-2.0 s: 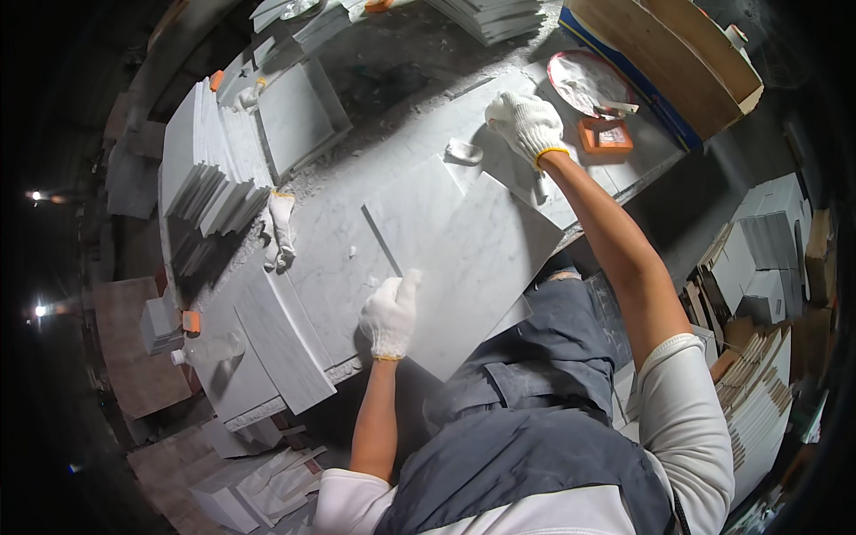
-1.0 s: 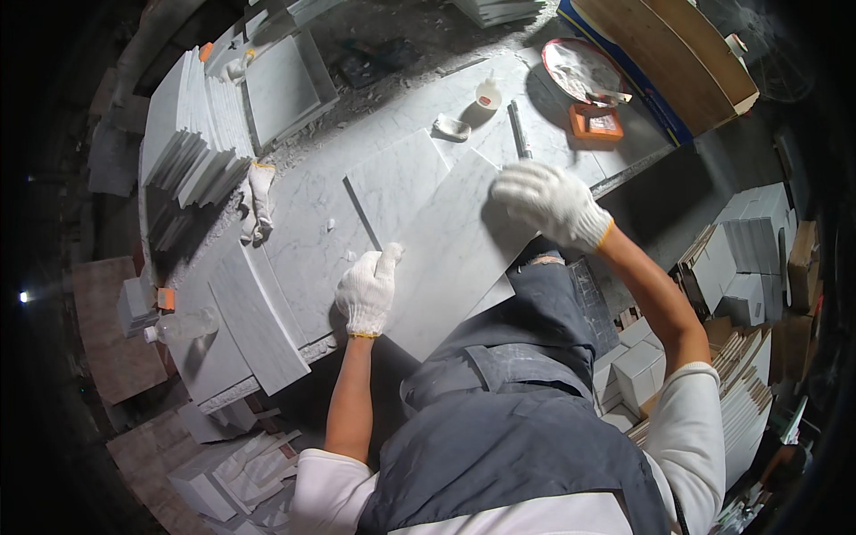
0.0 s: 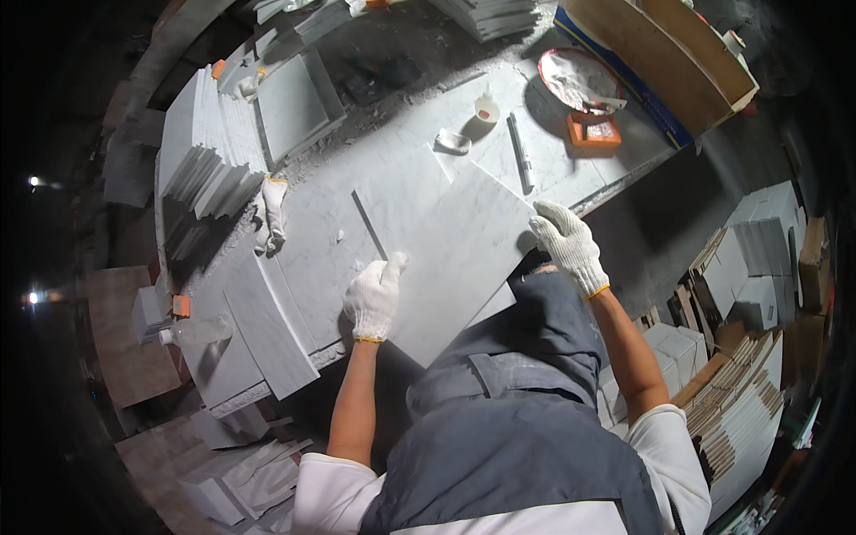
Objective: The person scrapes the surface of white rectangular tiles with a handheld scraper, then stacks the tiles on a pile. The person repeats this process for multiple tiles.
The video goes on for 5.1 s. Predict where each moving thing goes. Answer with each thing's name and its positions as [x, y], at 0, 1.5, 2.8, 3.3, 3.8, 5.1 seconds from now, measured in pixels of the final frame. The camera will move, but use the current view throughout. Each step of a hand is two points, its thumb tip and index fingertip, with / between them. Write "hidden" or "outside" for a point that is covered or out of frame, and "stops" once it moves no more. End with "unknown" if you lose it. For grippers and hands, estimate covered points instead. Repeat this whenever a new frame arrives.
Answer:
left hand: [398, 256]/[393, 272] [477, 267]/[474, 234] [515, 312]/[506, 274] stops
right hand: [533, 219]/[537, 206] [637, 167]/[645, 154] [556, 230]/[550, 218] [551, 238]/[546, 223] stops

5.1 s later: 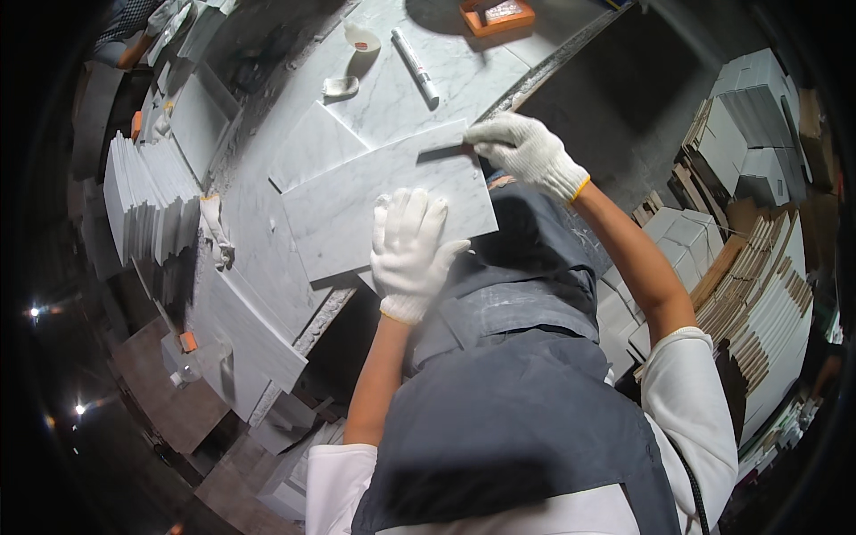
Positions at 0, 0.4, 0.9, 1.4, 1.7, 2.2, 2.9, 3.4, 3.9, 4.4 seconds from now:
flat metal scraper blade: [445, 151] [529, 133] [472, 134] [463, 134] [465, 152] [463, 141] [467, 162] [542, 158] [545, 163] [493, 182]
left hand: [464, 245]/[441, 205] [490, 253]/[488, 212] [489, 232]/[503, 224] [488, 230]/[501, 222] [489, 232]/[504, 223] [491, 231]/[500, 222] [496, 227]/[500, 220] [500, 239]/[510, 222] [534, 260]/[531, 220] [463, 232]/[455, 211]
right hand: [477, 148]/[467, 137] [547, 160]/[534, 152] [490, 155]/[480, 148] [482, 148]/[476, 138] [480, 164]/[472, 154] [480, 156]/[473, 145] [481, 172]/[471, 161] [555, 183]/[541, 173] [551, 183]/[538, 178] [500, 195]/[493, 185]

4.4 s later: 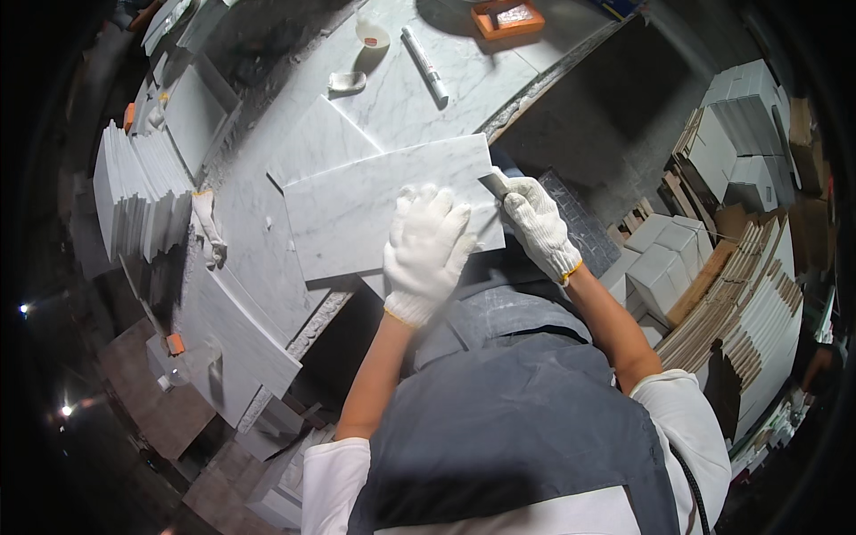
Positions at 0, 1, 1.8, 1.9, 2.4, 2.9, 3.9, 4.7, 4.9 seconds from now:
flat metal scraper blade: [496, 185] [552, 154] [540, 133] [540, 113] outside outside stops
small folded piece of sandpaper: [346, 82] [346, 82] [346, 82] [346, 82] [346, 82] [346, 82] [349, 88] [485, 165] [468, 143]
left hand: [470, 232]/[462, 211] [500, 260]/[504, 213] [432, 220]/[426, 213] [409, 216]/[405, 213] [391, 200]/[378, 189] [392, 202]/[378, 188] [394, 193]/[377, 183] [405, 195]/[383, 164] [408, 199]/[385, 165]
right hand: [505, 197]/[496, 187] [577, 174]/[569, 163] [570, 152]/[564, 143] [571, 128]/[568, 117] outside outside [364, 77]/[369, 76] [506, 163]/[506, 155] [482, 132]/[491, 125]

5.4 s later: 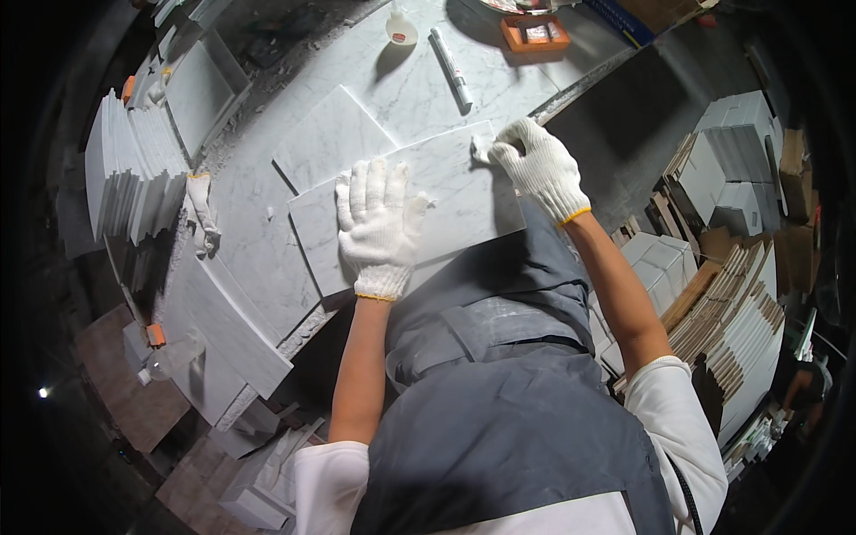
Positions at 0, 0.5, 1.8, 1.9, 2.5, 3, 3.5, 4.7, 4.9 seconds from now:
white rectangular marble tile: [408, 207] [409, 208] [404, 207] [404, 206] [409, 205] [402, 207] [406, 200] [229, 248] [222, 264]
small folded piece of sandpaper: [483, 150] [479, 150] [391, 61] stops
left hand: [421, 200]/[401, 166] [417, 196]/[398, 168] [525, 290]/[517, 268] [525, 293]/[514, 274] [499, 265]/[492, 249] [418, 248]/[407, 227] [468, 257]/[441, 211] [229, 283]/[263, 303] [231, 317]/[204, 312]
right hand: [498, 147]/[505, 148] [500, 151]/[500, 144] [503, 165]/[499, 143] [506, 170]/[502, 148] [535, 203]/[521, 204] [508, 217]/[503, 207] [494, 208]/[483, 210] [582, 78]/[591, 57] [578, 36]/[593, 18]

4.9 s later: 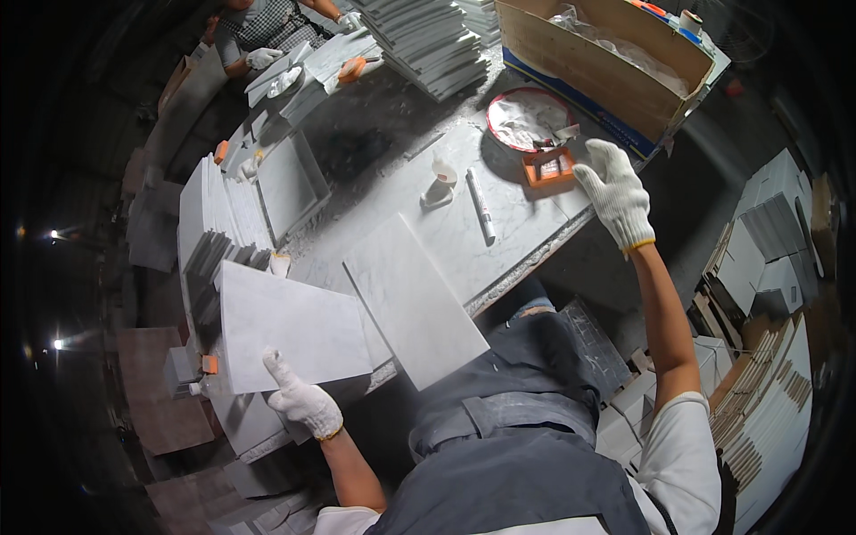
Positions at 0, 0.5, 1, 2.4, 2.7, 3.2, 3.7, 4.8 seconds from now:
white rectangular marble tile: [292, 329] [301, 340] [299, 330] [308, 330] [313, 328] [313, 331] [279, 336] [276, 342]
flat metal scraper blade: [566, 134] [519, 140] [455, 151] [247, 325] [237, 314] [230, 287] [298, 276] [233, 310]
left hand: [289, 369]/[268, 358] [292, 390]/[274, 372] [295, 357]/[294, 351] [330, 347]/[296, 334] [330, 346]/[304, 332] [331, 345]/[304, 331] [276, 363]/[251, 349] [268, 375]/[243, 361]
right hand: [578, 168]/[593, 145] [554, 141]/[555, 129] [495, 153]/[487, 142] [273, 313]/[268, 312] [255, 304]/[253, 299] [249, 278]/[248, 272] [315, 301]/[310, 285] [264, 334]/[232, 301]

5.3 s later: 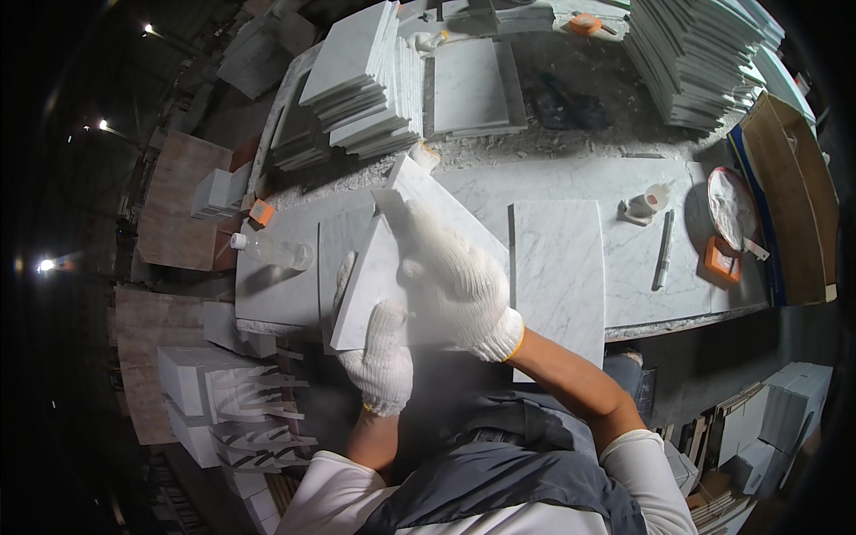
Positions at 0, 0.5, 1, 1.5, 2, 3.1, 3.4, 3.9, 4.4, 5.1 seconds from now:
white rectangular marble tile: [417, 265] [417, 261] [440, 263] [577, 331] [602, 332] [605, 336] [606, 337] [597, 331] [576, 323] [578, 325]
flat metal scraper blade: [391, 207] [374, 242] [527, 231] [663, 309] [685, 275] [659, 270] [660, 283] [679, 350] [676, 356] [664, 349]
left hand: [389, 306]/[350, 264] [391, 300]/[359, 260] [409, 302]/[378, 260] [585, 382]/[583, 333] [608, 380]/[621, 340] [611, 381]/[632, 346] [615, 382]/[632, 347] [629, 377]/[657, 357] [617, 373]/[640, 345] [593, 389]/[621, 351]
right hand: [411, 266]/[402, 210] [408, 273]/[378, 226] [521, 288]/[529, 223] [655, 327]/[644, 316] [700, 299]/[688, 272] [675, 309]/[665, 278] [677, 318]/[667, 286] [675, 378]/[671, 350] [670, 365]/[654, 358] [661, 366]/[658, 355]

